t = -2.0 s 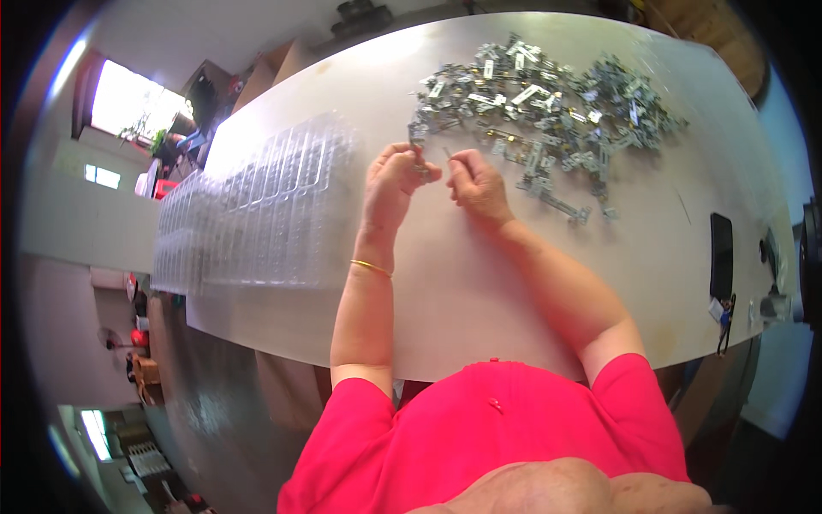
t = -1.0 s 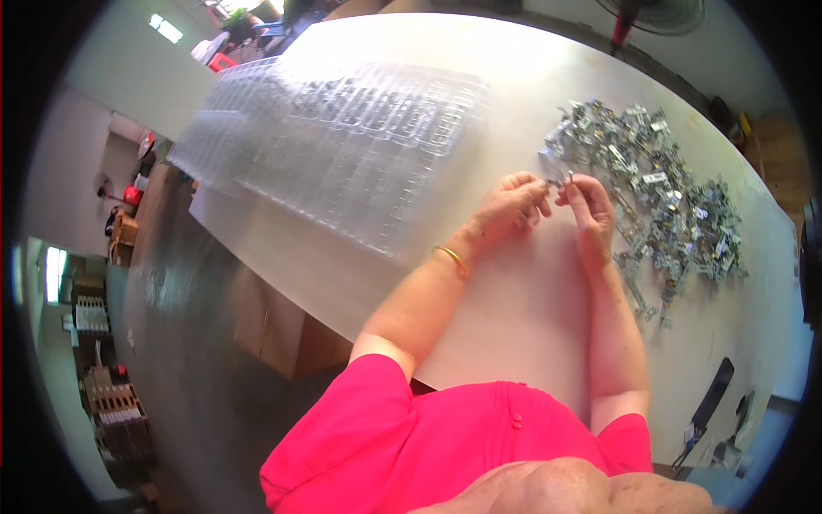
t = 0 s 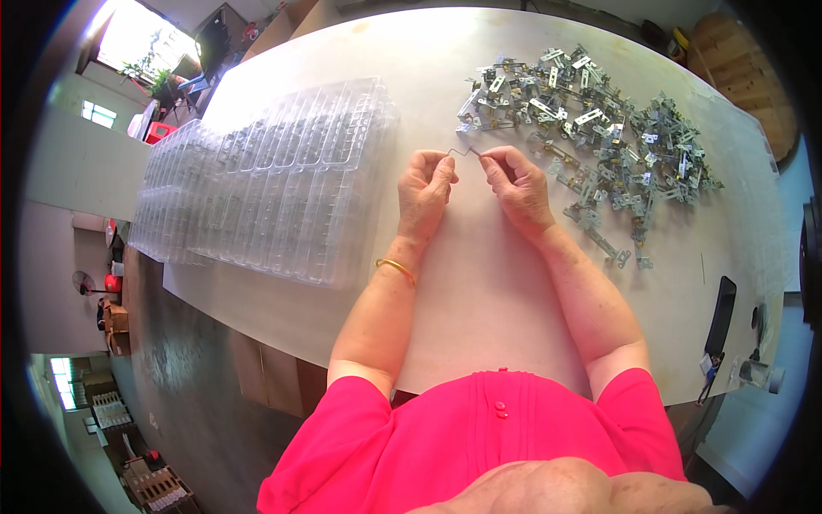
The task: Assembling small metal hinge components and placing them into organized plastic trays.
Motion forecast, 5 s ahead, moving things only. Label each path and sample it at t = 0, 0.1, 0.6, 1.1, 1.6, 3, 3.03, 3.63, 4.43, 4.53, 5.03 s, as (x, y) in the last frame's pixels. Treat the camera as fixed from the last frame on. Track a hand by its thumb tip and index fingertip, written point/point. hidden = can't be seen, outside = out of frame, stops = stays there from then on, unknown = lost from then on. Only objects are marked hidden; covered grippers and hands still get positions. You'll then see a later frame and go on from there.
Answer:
small metal hinge: (456, 153) (461, 157) (468, 163) (456, 151) (459, 155) (459, 171) (462, 167) (452, 166) (451, 159) stops
left hand: (450, 160)/(449, 162) (454, 162)/(452, 162) (469, 172)/(463, 170) (442, 157)/(447, 161) (447, 160)/(449, 162) (441, 158)/(463, 160) (440, 157)/(463, 156) (445, 157)/(460, 155) (451, 162)/(454, 175) stops

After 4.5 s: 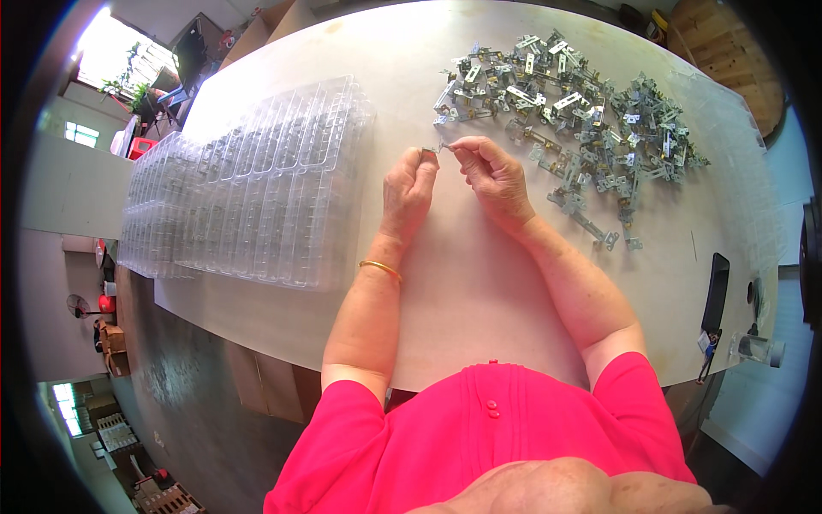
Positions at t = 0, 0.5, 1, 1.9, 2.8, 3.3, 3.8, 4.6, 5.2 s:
thin metal pin tool: (447, 146) (449, 148) (454, 147) (453, 149) (452, 146) (449, 150) (460, 138) (472, 131) (455, 145)
small metal hinge: (430, 152) (431, 150) (436, 150) (447, 162) (434, 153) (458, 164) (449, 159) (455, 148) (448, 148)
left hand: (430, 156)/(434, 168) (430, 155)/(429, 169) (433, 153)/(425, 172) (451, 165)/(443, 172) (431, 160)/(441, 173) (450, 171)/(449, 175) (451, 165)/(443, 172) (455, 168)/(457, 159) (447, 162)/(439, 147)
right hand: (457, 155)/(454, 149) (458, 155)/(455, 152) (462, 154)/(459, 150) (460, 152)/(458, 145) (460, 154)/(458, 150) (470, 152)/(457, 149) (469, 141)/(463, 137) (478, 136)/(473, 132) (463, 159)/(462, 153)

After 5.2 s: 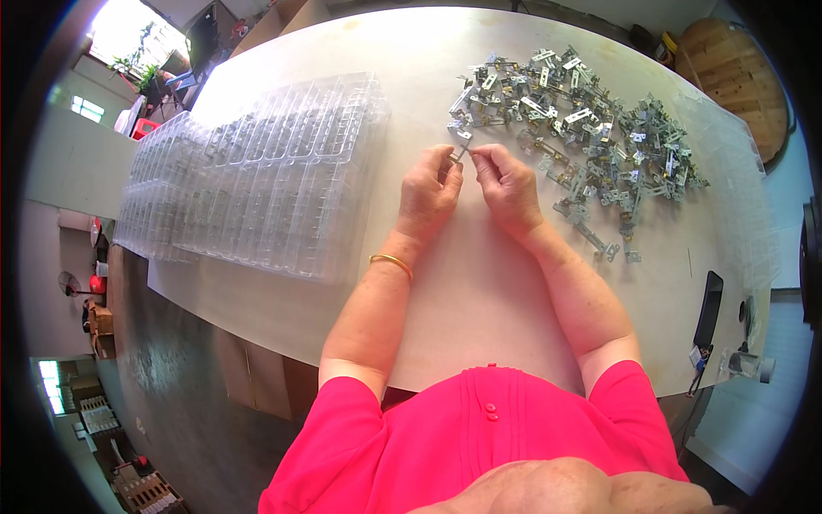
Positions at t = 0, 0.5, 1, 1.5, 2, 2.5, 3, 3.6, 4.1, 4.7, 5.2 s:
thin metal pin tool: (467, 149) (465, 161) (476, 147) (490, 140) (493, 134) (490, 136) (489, 138) (509, 128) (506, 129) stops
small metal hinge: (460, 152) (452, 158) (450, 160) (461, 160) (333, 132) (221, 190) (236, 189) hidden hidden hidden hidden
left hand: (458, 165)/(452, 150) (448, 166)/(446, 158) (449, 170)/(445, 165) (461, 170)/(449, 169) (327, 162)/(320, 160) (219, 195)/(216, 200) (233, 194)/(227, 200) (451, 170)/(451, 167) (446, 100)/(433, 99) (445, 91)/(437, 96) (436, 110)/(429, 108)
right hand: (475, 163)/(474, 158) (476, 162)/(478, 163) (485, 152)/(483, 157) (497, 145)/(491, 149) (504, 139)/(497, 143) (500, 141)/(493, 146) (499, 143)/(493, 148) (512, 133)/(508, 137) (500, 135)/(496, 139) stops

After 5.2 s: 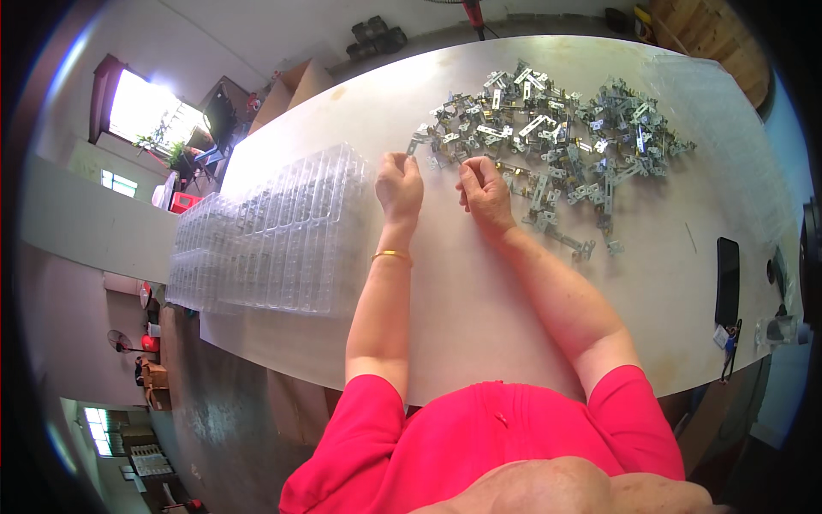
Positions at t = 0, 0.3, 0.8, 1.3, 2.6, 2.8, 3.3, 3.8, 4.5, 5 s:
thin metal pin tool: (463, 158) (461, 157) (437, 178) (432, 194) (434, 188) (435, 189) (433, 189) (438, 190) (436, 189) (450, 175)
small metal hinge: (416, 141) (442, 183) (411, 197) (412, 199) (408, 195) (409, 194) (418, 201) (431, 209) (409, 217) (417, 194)
left hand: (408, 160)/(403, 159) (431, 195)/(436, 198) (412, 201)/(420, 208) (414, 202)/(417, 210) (406, 200)/(415, 205) (408, 201)/(416, 206) (420, 203)/(424, 209) (434, 210)/(437, 216) (408, 199)/(430, 208) (417, 202)/(420, 180)
right hand: (460, 169)/(460, 171) (463, 162)/(460, 163) (444, 185)/(444, 187) (440, 200)/(444, 200) (442, 192)/(444, 196) (442, 194)/(444, 197) (444, 194)/(444, 194) (450, 192)/(440, 196) (440, 197)/(436, 198) (457, 178)/(451, 180)

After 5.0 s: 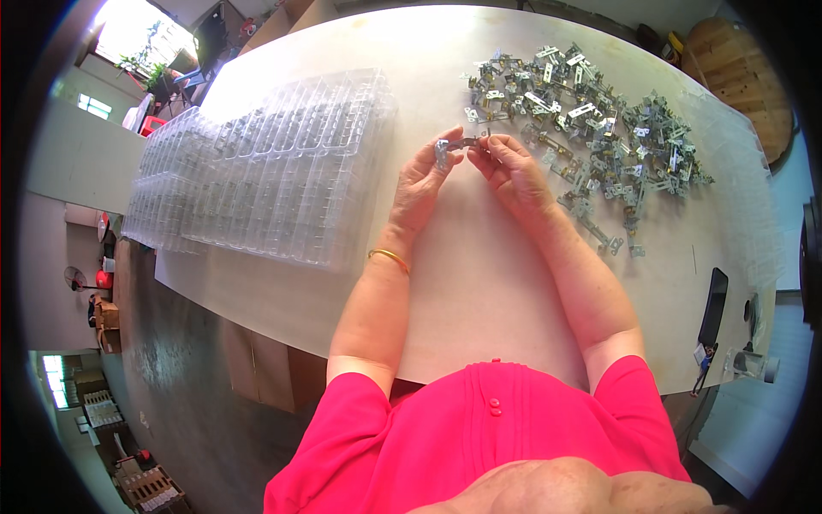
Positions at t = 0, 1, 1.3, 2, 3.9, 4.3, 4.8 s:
thin metal pin tool: (488, 134) (457, 149) (458, 148) (470, 138) (470, 144) (484, 131) (466, 144)
small metal hinge: (457, 145) (440, 149) (450, 154) (444, 150) (461, 164) (476, 158) (458, 140)
left hand: (451, 154)/(455, 131) (439, 150)/(437, 157) (449, 154)/(444, 158) (442, 152)/(447, 158) (457, 165)/(452, 160) (462, 168)/(464, 172) (451, 154)/(451, 153)
right hand: (495, 140)/(488, 139) (463, 158)/(462, 159) (467, 157)/(466, 151) (478, 146)/(474, 145) (474, 153)/(471, 155) (487, 138)/(485, 136) (477, 153)/(476, 147)

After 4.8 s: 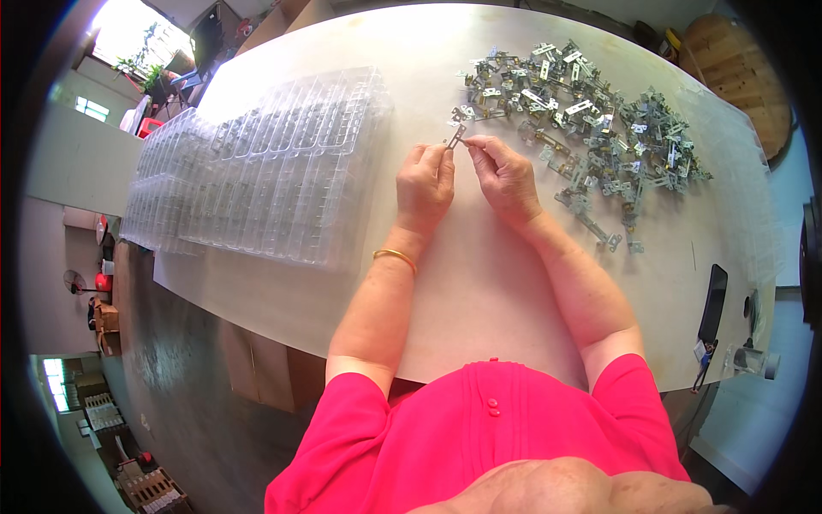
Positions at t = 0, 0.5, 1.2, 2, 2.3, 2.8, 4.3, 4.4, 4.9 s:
thin metal pin tool: (462, 141) (461, 150) (475, 135) (490, 129) (489, 128) (484, 130) (431, 160) stops
small metal hinge: (455, 137) (463, 141) (456, 150) (451, 142) (291, 90) (254, 113) hidden hidden hidden
small metal hinge: (592, 226) (592, 226) (592, 226) (592, 226) (592, 226) (592, 226) (592, 226) (592, 226) (622, 220)
left hand: (447, 152)/(447, 151) (454, 157)/(451, 155) (454, 162)/(444, 163) (444, 156)/(431, 158) (283, 105)/(278, 116) (252, 118)/(245, 125) (582, 201)/(581, 199) (585, 214)/(587, 211) (602, 221)/(602, 217)
right hand: (474, 151)/(472, 144) (475, 157)/(475, 152) (486, 144)/(480, 144) (497, 132)/(490, 132) (496, 133)/(489, 134) (493, 138)/(487, 140) (450, 168)/(450, 168) stops

